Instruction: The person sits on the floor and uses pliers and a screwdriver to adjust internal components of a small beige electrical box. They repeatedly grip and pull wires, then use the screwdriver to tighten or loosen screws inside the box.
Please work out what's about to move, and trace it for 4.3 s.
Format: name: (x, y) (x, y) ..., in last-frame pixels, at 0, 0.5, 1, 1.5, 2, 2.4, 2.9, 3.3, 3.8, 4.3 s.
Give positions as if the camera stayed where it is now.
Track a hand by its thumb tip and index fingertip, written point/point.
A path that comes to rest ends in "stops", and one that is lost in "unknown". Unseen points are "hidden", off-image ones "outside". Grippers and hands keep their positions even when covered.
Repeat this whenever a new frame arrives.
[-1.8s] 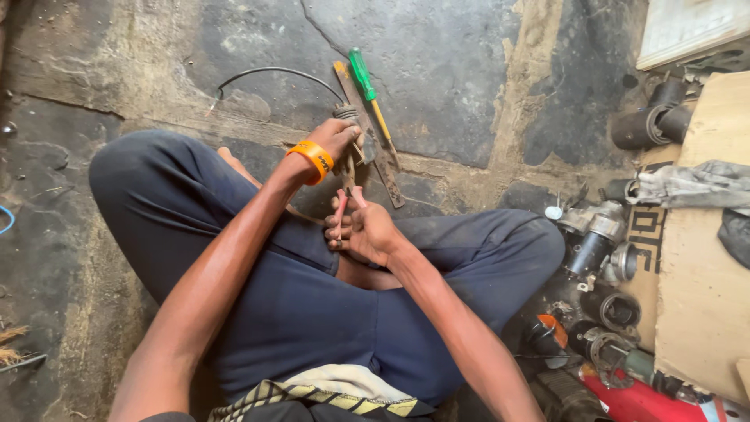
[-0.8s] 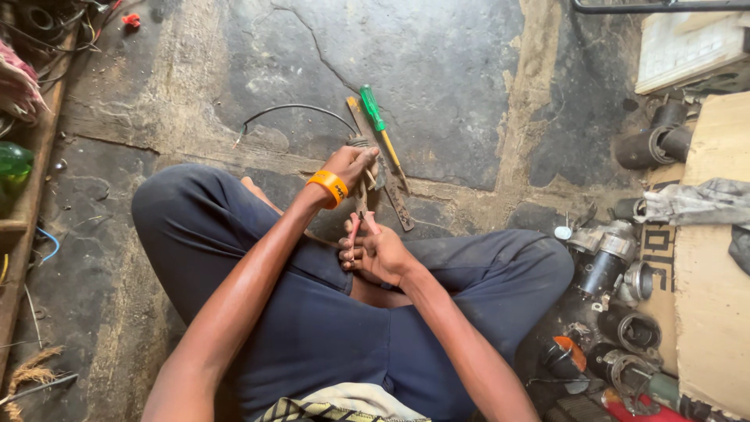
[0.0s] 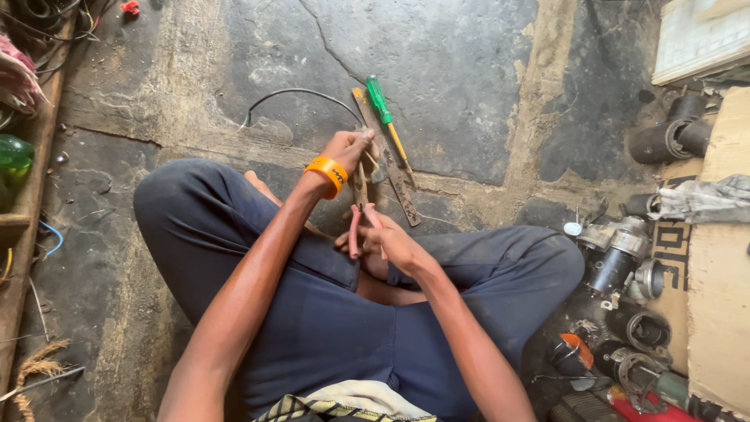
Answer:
pink-handled pliers: (362, 206) (373, 207) (384, 203) (390, 196) (390, 195) (387, 194) (383, 199) (386, 204) (377, 208) (375, 204)
beige electrical box with black cable: (364, 162) (366, 149) (382, 157) (381, 156) (381, 156) (383, 158) (383, 159) (386, 165) (379, 170) (376, 167)
left hand: (374, 129)/(377, 157) (362, 113)/(377, 141) (378, 133)/(396, 138) (378, 133)/(399, 139) (383, 135)/(401, 141) (388, 138)/(403, 143) (392, 143)/(404, 144) (397, 149)/(403, 153) (398, 149)/(395, 173) (389, 139)/(389, 166)
right hand: (369, 226)/(349, 218) (388, 235)/(360, 209) (394, 215)/(370, 205) (403, 226)/(376, 199) (402, 225)/(375, 200) (397, 227)/(371, 198) (387, 228)/(370, 198) (385, 206)/(375, 208) (374, 215)/(368, 216) (372, 212)/(364, 211)

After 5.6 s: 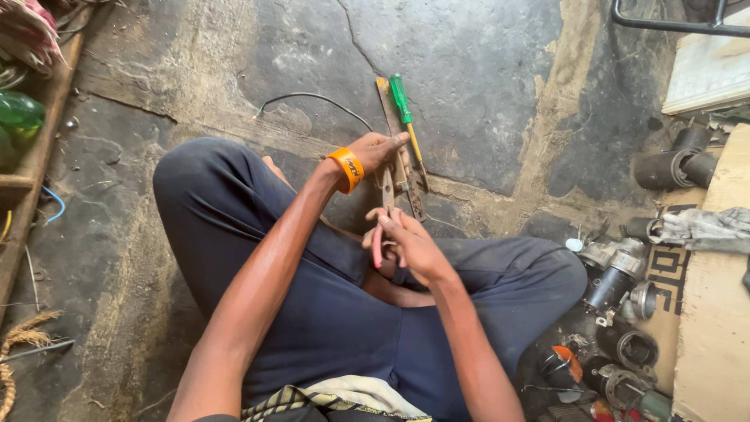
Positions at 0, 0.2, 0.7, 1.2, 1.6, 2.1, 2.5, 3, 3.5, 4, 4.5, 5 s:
pink-handled pliers: (388, 206) (398, 211) (403, 213) (395, 211) (393, 214) (387, 215) (391, 214) (390, 213) (392, 206) (413, 222) (407, 214) (408, 216)
beige electrical box with black cable: (394, 168) (396, 167) (400, 172) (400, 171) (401, 176) (399, 177) (400, 177) (401, 174) (401, 172) (397, 170) (406, 174) (407, 175)
left hand: (407, 137)/(405, 168) (404, 137)/(413, 168) (414, 150)/(419, 174) (422, 151)/(419, 175) (423, 159)/(412, 183) (419, 156)/(410, 179) (423, 157)/(413, 182) (422, 149)/(408, 181) (415, 142)/(403, 173) (404, 149)/(416, 162) (414, 156)/(424, 174) (415, 162)/(424, 180)
right hand: (384, 215)/(369, 217) (397, 227)/(381, 219) (403, 224)/(386, 213) (395, 221)/(373, 209) (379, 229)/(382, 230) (380, 219)/(371, 229) (379, 215)/(377, 232) (380, 214)/(382, 237) (385, 209)/(383, 236) (404, 235)/(394, 231) (410, 222)/(386, 224) (409, 223)/(389, 227)

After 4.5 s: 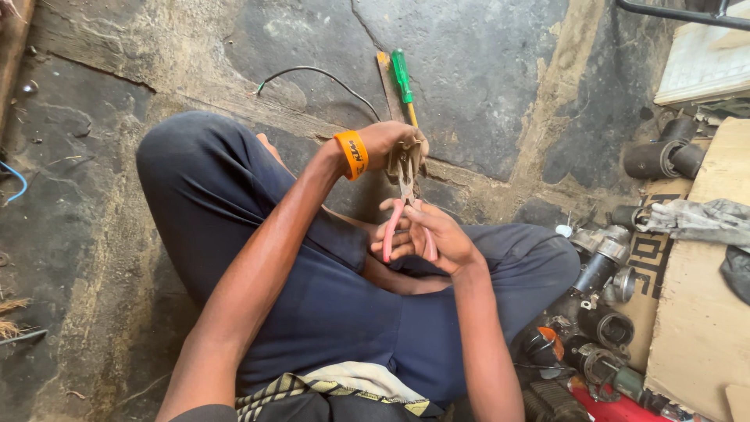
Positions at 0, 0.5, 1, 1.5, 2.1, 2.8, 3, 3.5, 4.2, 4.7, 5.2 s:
pink-handled pliers: (407, 198) (406, 200) (405, 201) (403, 201) (397, 199) (398, 197) (397, 196) (388, 193) (382, 195) (377, 194) (384, 204)
beige electrical box with black cable: (404, 156) (405, 157) (406, 160) (410, 164) (407, 163) (408, 160) (406, 159) (402, 159) (392, 155) (386, 154) (392, 160)
left hand: (414, 138)/(423, 157) (415, 144)/(422, 163) (419, 153)/(421, 171) (425, 152)/(420, 171) (429, 152)/(419, 170) (424, 140)/(420, 161) (423, 138)/(421, 157) (423, 136)/(419, 156) (419, 138)/(412, 155) (412, 133)/(407, 148) (415, 140)/(412, 161)
right hand: (410, 206)/(384, 207) (408, 207)/(387, 211) (407, 205)/(383, 207) (400, 201)/(380, 202) (382, 204)/(392, 220) (392, 200)/(391, 215) (393, 198)/(391, 209) (362, 201)/(378, 210) (353, 205)/(373, 216) (351, 205)/(365, 216) (376, 206)/(360, 210)

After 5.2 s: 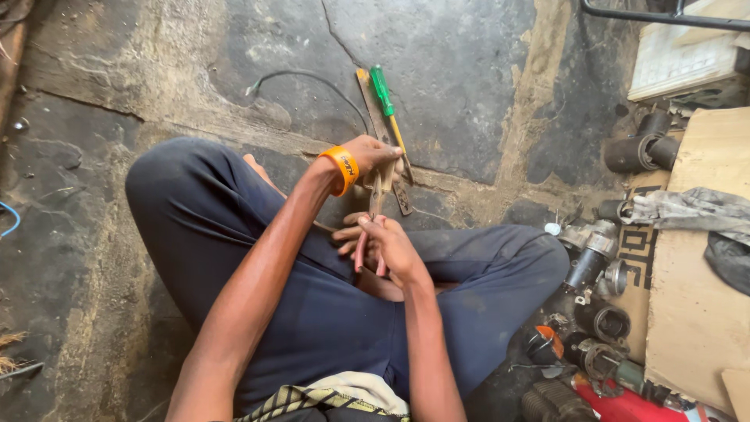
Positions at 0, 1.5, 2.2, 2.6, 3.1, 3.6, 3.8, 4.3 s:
pink-handled pliers: (374, 215) (425, 221) (414, 221) (410, 222) (406, 223) (404, 228) (400, 223) (396, 208)
beige electrical box with black cable: (379, 171) (394, 177) (387, 187) (390, 190) (393, 191) (395, 194) (393, 189) (382, 176)
left hand: (400, 151)/(398, 171) (411, 156)/(423, 164) (411, 182)/(416, 182) (410, 187)/(410, 185) (413, 191)/(410, 187) (418, 177)/(410, 198) (407, 169)/(407, 185) (388, 146)/(393, 168)
right hand: (366, 217)/(350, 223) (433, 232)/(412, 223) (424, 220)/(412, 231) (419, 224)/(403, 234) (400, 232)/(410, 253) (390, 245)/(406, 251) (382, 243)/(403, 248) (390, 229)/(401, 226)

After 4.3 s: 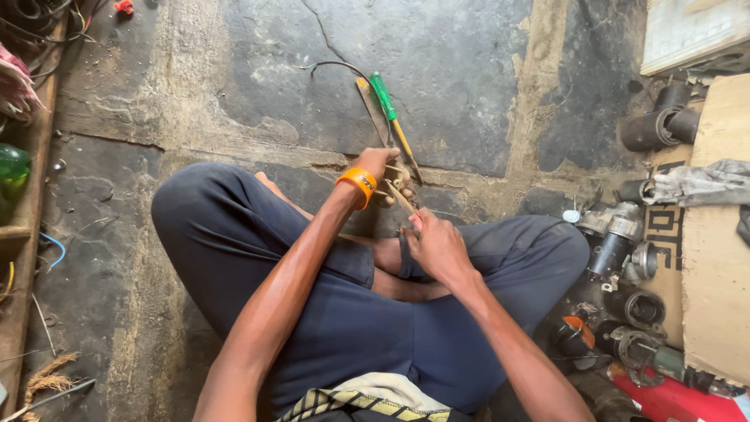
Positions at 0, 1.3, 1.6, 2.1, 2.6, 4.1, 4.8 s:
pink-handled pliers: (409, 209) (406, 221) (412, 220) (411, 217) (411, 216) (397, 221) (385, 211)
left hand: (396, 148)/(403, 169) (400, 127)/(415, 173) (409, 133)/(414, 179) (411, 138)/(414, 181) (407, 140)/(408, 174) (420, 165)/(405, 181) (382, 128)/(394, 163)
right hand: (405, 229)/(416, 226) (405, 232)/(399, 240) (411, 225)/(407, 243) (408, 224)/(410, 246) (406, 223)/(410, 244) (376, 231)/(399, 237) (361, 225)/(383, 231)

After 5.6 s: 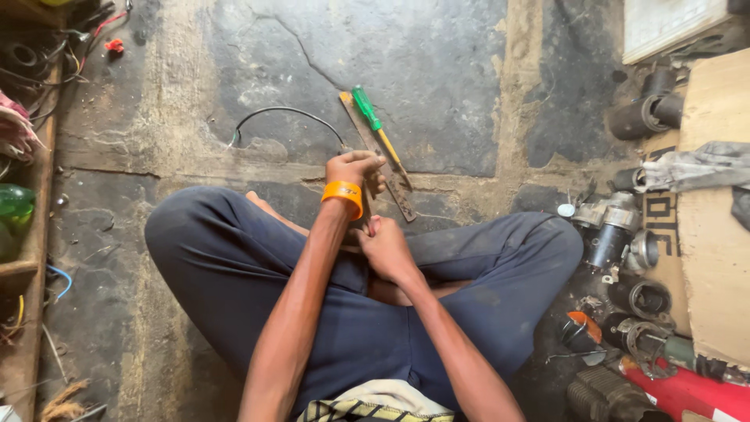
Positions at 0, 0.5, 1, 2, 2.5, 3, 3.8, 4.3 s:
pink-handled pliers: (367, 215) (374, 195) (390, 193) (388, 218) (407, 210) (403, 215) (398, 216) (393, 215)
beige electrical box with black cable: (367, 179) (355, 174) (365, 178) (379, 173) (375, 172) (384, 175) stops
left hand: (381, 157)/(375, 158) (364, 151)/(361, 152) (371, 151)/(373, 156) (369, 131)/(385, 156) (348, 124)/(381, 151) (375, 128)/(396, 164) (385, 133)/(398, 167) (383, 132)/(397, 163)
right hand: (356, 232)/(371, 239) (380, 203)/(385, 205) (391, 199)/(400, 192) (383, 233)/(381, 235) (403, 218)/(394, 225) (402, 225)/(396, 231) (399, 222)/(390, 230) (391, 221)/(380, 228)

